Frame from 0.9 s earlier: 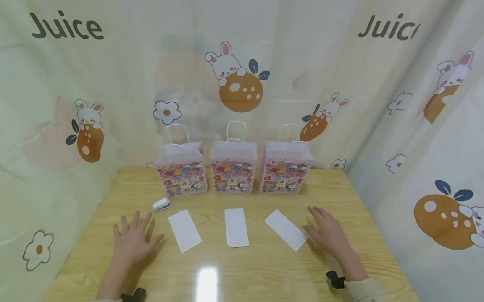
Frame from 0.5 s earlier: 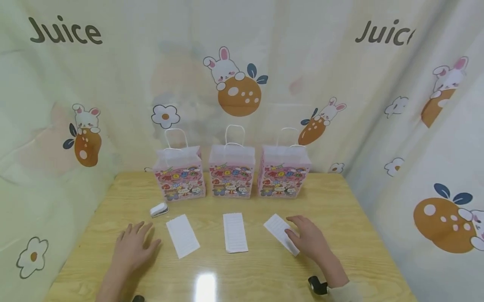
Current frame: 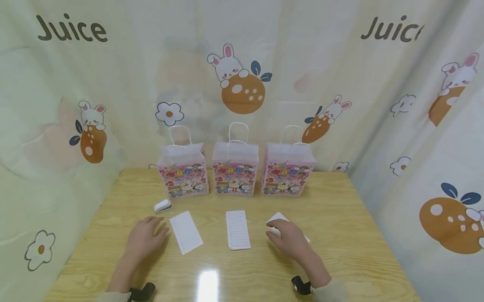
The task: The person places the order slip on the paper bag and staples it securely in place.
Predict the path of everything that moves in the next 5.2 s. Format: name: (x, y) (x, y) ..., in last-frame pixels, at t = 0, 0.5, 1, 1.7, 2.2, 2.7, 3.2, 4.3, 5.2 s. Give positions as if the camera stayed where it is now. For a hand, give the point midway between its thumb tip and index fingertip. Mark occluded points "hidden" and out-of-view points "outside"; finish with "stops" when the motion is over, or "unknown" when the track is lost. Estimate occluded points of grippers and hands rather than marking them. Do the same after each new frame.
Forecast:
white order slip: (186, 232) (186, 232) (188, 232) (192, 235) (192, 236) (192, 235) (196, 219) (189, 180) (191, 183)
pink cartoon paper bag: (184, 173) (184, 173) (184, 173) (184, 173) (184, 173) (184, 173) (184, 174) (184, 178) (186, 185)
left hand: (176, 220) (185, 219) (189, 220) (175, 212) (160, 189) (163, 161) (175, 162) (179, 164) (184, 170)
right hand: (274, 227) (249, 224) (227, 223) (203, 211) (204, 213) (205, 213) (207, 200) (202, 167) (204, 165)

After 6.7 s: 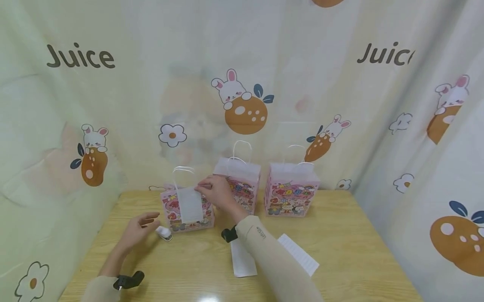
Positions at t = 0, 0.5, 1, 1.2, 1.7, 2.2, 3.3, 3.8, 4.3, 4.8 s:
small white stapler: (163, 232) (164, 234) (160, 235) (162, 236) (160, 215) (172, 188) (184, 181) (183, 181) stops
left hand: (170, 215) (179, 231) (173, 234) (173, 233) (174, 214) (185, 186) (197, 181) (197, 183) (196, 184) (194, 179)

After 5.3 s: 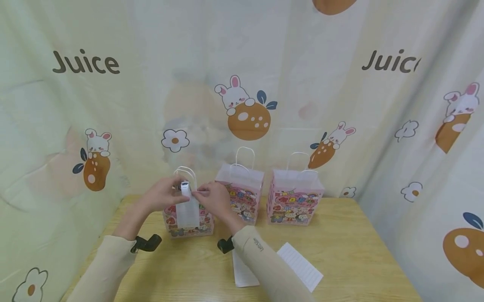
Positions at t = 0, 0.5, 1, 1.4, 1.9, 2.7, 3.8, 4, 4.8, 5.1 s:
small white stapler: (185, 190) (185, 191) (186, 193) (186, 192) (157, 194) (153, 242) (167, 254) stops
left hand: (200, 192) (199, 194) (200, 195) (200, 194) (174, 193) (168, 237) (182, 251) (183, 249) stops
right hand: (204, 191) (203, 195) (200, 199) (199, 198) (201, 193) (196, 186) (241, 215) (252, 226) (256, 238) (256, 239)

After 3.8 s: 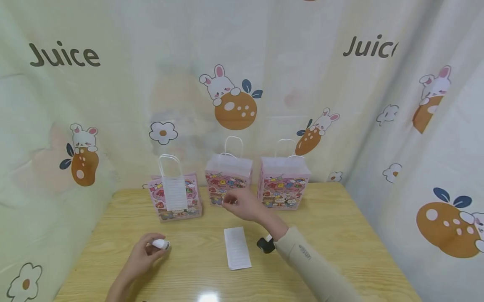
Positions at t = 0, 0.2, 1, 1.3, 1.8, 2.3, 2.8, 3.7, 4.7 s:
white order slip: (237, 247) (237, 247) (237, 247) (238, 247) (238, 247) (239, 246) (235, 244) (229, 211) (229, 195)
left hand: (176, 241) (177, 239) (180, 239) (180, 239) (176, 236) (189, 237) (210, 243) (220, 232) (216, 188)
right hand: (231, 203) (242, 213) (248, 225) (248, 226) (248, 230) (250, 228) (247, 222) (243, 196) (246, 186)

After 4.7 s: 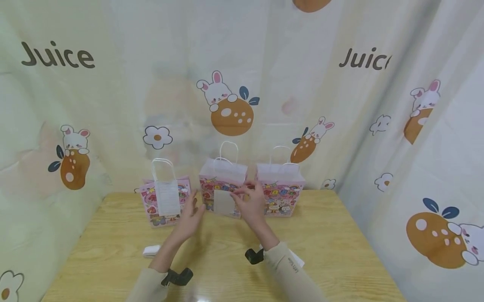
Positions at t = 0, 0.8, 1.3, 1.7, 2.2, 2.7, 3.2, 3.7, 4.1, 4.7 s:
white order slip: (224, 202) (225, 202) (224, 208) (222, 212) (224, 211) (226, 209) (224, 209) stops
pink cartoon paper bag: (223, 190) (224, 196) (223, 205) (222, 205) (223, 207) (221, 210) (218, 212) stops
left hand: (210, 194) (218, 186) (219, 186) (219, 189) (220, 194) (218, 192) (221, 192) stops
right hand: (240, 192) (244, 193) (244, 196) (243, 203) (242, 197) (239, 195) stops

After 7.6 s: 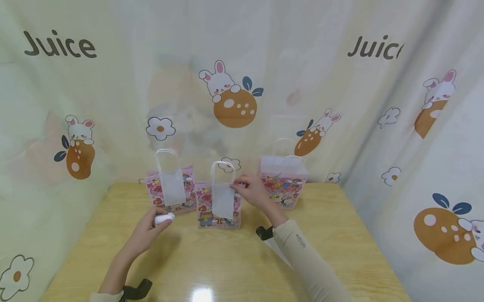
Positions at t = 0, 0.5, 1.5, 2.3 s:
small white stapler: (164, 219) (189, 202) (218, 179) (222, 179)
left hand: (180, 214) (202, 200) (230, 177) (235, 178)

